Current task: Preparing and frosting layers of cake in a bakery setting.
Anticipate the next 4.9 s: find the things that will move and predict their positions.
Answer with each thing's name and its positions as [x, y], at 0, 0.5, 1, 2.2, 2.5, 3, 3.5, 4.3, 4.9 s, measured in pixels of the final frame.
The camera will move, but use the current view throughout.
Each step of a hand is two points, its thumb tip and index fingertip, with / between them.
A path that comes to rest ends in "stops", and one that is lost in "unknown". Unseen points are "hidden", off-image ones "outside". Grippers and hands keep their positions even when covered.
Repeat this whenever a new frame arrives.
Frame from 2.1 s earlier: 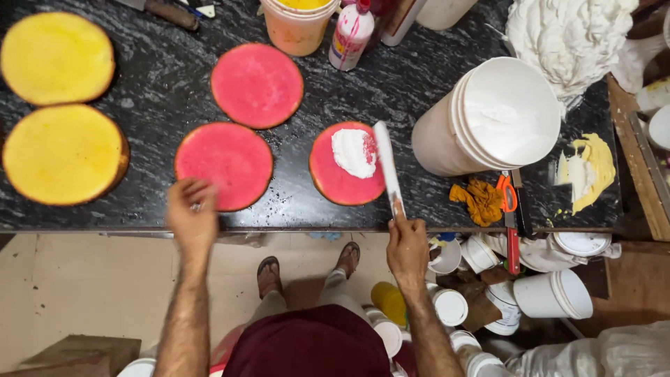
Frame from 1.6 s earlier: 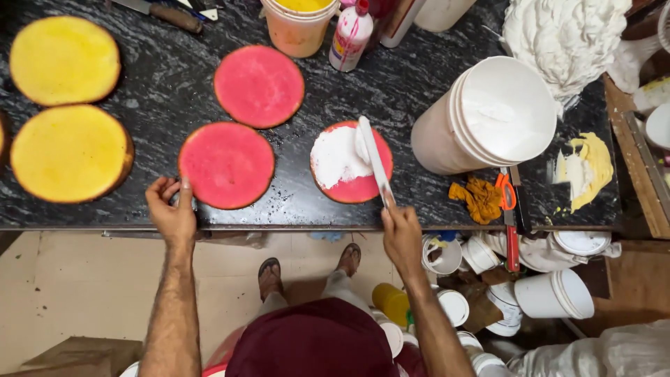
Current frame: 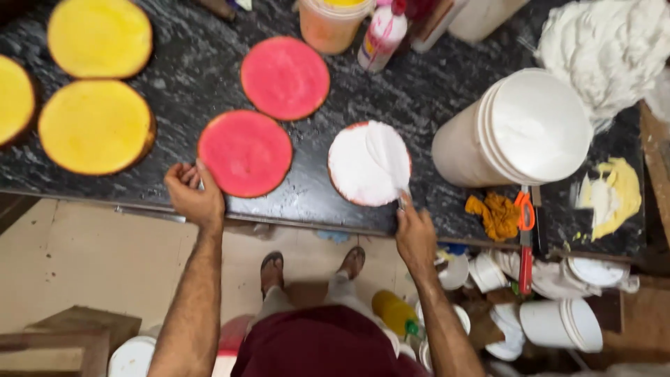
blue-handled icing spatula: [396, 180] [420, 196] [349, 227] [550, 113] stops
pink cake layer: [245, 153] [245, 153] [245, 153] [248, 147] [292, 155] [397, 159] [385, 162] stops
left hand: [200, 163]/[181, 164] [204, 167]/[186, 168] [201, 169]/[179, 169] [233, 143]/[212, 140] [274, 156]/[268, 146] [373, 166]/[361, 150] [356, 162]/[344, 143] [347, 158]/[328, 143] [379, 140]/[361, 113]
right hand: [399, 209]/[402, 189] [414, 225]/[415, 208] [369, 266]/[365, 242] [276, 148]/[288, 146] [322, 161]/[330, 147] [426, 168]/[428, 154] [430, 172]/[432, 160] [419, 165]/[411, 140] [411, 210]/[401, 186]

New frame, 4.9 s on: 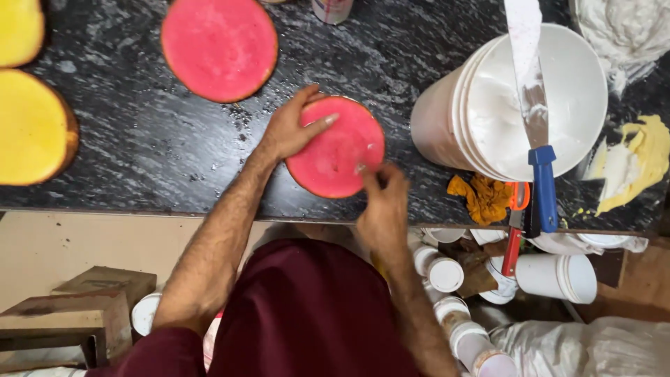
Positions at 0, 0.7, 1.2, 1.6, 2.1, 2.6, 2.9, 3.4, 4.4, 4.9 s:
blue-handled icing spatula: [534, 99] [541, 106] [587, 131] [533, 275] [552, 159] [581, 300] [517, 264] [455, 290] [332, 190] [343, 155]
pink cake layer: [335, 147] [351, 162] [342, 145] stops
white frosting bucket: [515, 105] [515, 105] [529, 116] [520, 119] [531, 113] [559, 169] [533, 184] [533, 162] [521, 112] [521, 112]
left hand: [329, 119]/[310, 81] [342, 165]/[303, 143] [518, 78]/[488, 67] [507, 77]/[483, 73] [518, 67]/[494, 62] [585, 138]/[580, 106] [570, 213]/[573, 168] [562, 139]/[543, 102] [247, 209]/[215, 174] [243, 207]/[212, 175]
right hand: [367, 204]/[355, 177] [547, 168]/[582, 135] [575, 207]/[608, 174] [547, 347]/[547, 296] [570, 204]/[544, 224] [585, 350]/[572, 335] [533, 287]/[533, 281] [467, 318]/[449, 305] [346, 225]/[345, 203] [350, 185]/[350, 167]

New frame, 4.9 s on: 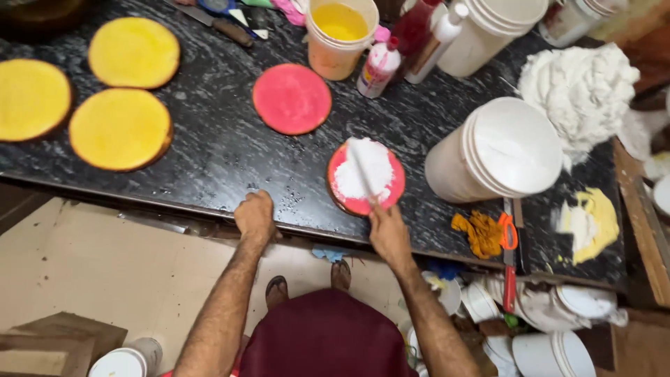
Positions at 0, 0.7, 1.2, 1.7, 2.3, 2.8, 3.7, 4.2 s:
blue-handled icing spatula: [368, 191] [395, 219] [427, 196] [405, 217] [407, 210] [468, 199] [516, 136] [516, 136]
pink cake layer: [292, 98] [292, 98] [292, 98] [292, 98] [292, 98] [292, 98] [313, 100] [253, 159]
left hand: [277, 231]/[258, 199] [259, 215]/[256, 202] [262, 216]/[258, 202] [263, 215]/[259, 201] [272, 230]/[259, 205] [279, 233]/[258, 202] [315, 110]/[297, 96] [241, 168]/[234, 153]
right hand: [374, 214]/[374, 200] [400, 248]/[400, 228] [418, 215]/[422, 197] [402, 245]/[402, 226] [399, 244]/[402, 226] [468, 230]/[460, 221] [448, 191]/[437, 175] [296, 148]/[314, 136]

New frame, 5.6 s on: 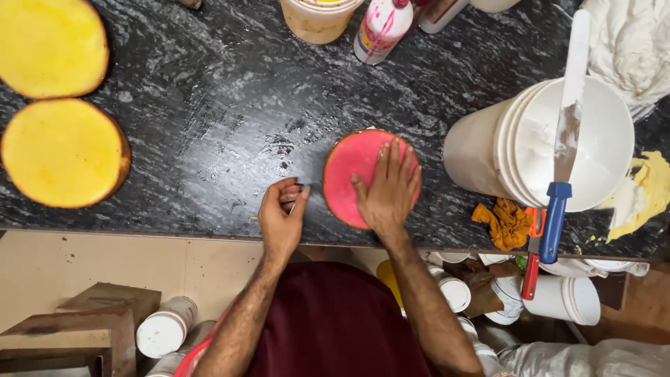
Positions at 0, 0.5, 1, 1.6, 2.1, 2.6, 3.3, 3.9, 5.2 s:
blue-handled icing spatula: [566, 141] [566, 141] [566, 141] [566, 141] [566, 141] [566, 141] [566, 141] outside [212, 243]
pink cake layer: [372, 179] [369, 182] [377, 185] [353, 176] [351, 179] [367, 181] [355, 189] stops
white frosting bucket: [544, 143] [544, 143] [544, 143] [544, 143] [544, 143] [544, 143] [544, 143] [535, 164] [193, 152]
left hand: [307, 191]/[295, 181] [347, 192]/[311, 165] [263, 201]/[239, 176] [363, 234]/[368, 182] [388, 231]/[376, 166] [359, 189]/[321, 155] [363, 287]/[362, 227] [483, 203]/[454, 155] [151, 217]/[117, 179]
right hand: [358, 171]/[388, 145] [356, 175]/[374, 143] [352, 149]/[338, 151] [429, 246]/[426, 210] [409, 223]/[422, 202] [393, 194]/[418, 169] [557, 202]/[581, 193] [622, 258]/[664, 241] [234, 251]/[227, 225]

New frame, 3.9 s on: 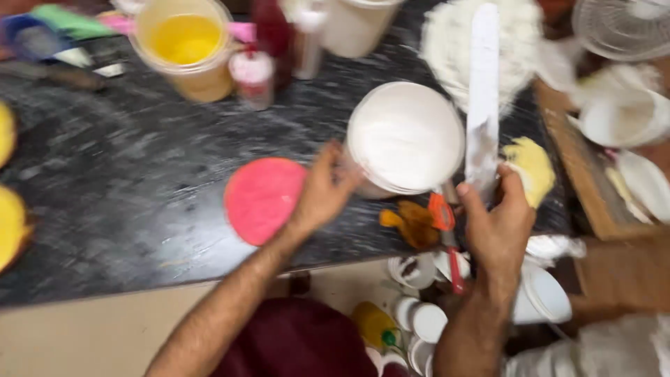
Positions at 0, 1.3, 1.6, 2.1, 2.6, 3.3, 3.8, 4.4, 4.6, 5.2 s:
blue-handled icing spatula: [482, 152] [154, 259] [140, 302] [136, 296] [164, 312] [160, 264] [69, 311] outside [8, 285] [2, 279]
white frosting bucket: [403, 140] [112, 189] [132, 187] [143, 188] [157, 180] [182, 146] stops
yellow cake layer: [8, 227] [8, 227] [8, 227] [8, 227] [8, 227] [8, 227] [19, 247] [23, 255] [26, 247] [26, 247]
left hand: [363, 176]/[337, 147] [59, 236]/[29, 212] [72, 207]/[42, 194] [87, 221]/[49, 207] [107, 216]/[72, 204] [19, 256]/[34, 256] outside outside outside outside
right hand: [464, 184]/[486, 162] [162, 274]/[154, 253] [158, 314]/[157, 294] [176, 320]/[164, 299] [182, 325]/[180, 315] [179, 283]/[187, 254] [96, 347]/[110, 308] [18, 328]/[7, 306] [39, 317]/[25, 289] [18, 299]/[14, 275]

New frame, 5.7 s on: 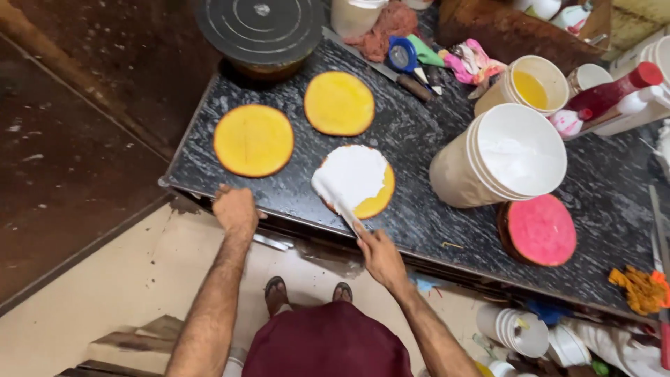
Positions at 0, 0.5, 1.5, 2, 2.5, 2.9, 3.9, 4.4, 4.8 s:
blue-handled icing spatula: [350, 218] [377, 212] [376, 229] [365, 230] [351, 217] [529, 151] [525, 139] stops
left hand: [260, 215]/[242, 199] [259, 214]/[241, 197] [261, 217]/[247, 201] [260, 215]/[247, 201] [257, 218]/[243, 203] [264, 222]/[248, 204] [242, 204]/[227, 192] [242, 205]/[231, 194] [252, 215]/[233, 198]
right hand: [363, 237]/[361, 220] [385, 238]/[385, 220] [387, 249]/[382, 235] [374, 254]/[373, 233] [365, 243]/[361, 223] [533, 174]/[526, 157] [353, 160]/[344, 147] [412, 198]/[407, 183] [376, 249]/[375, 229]

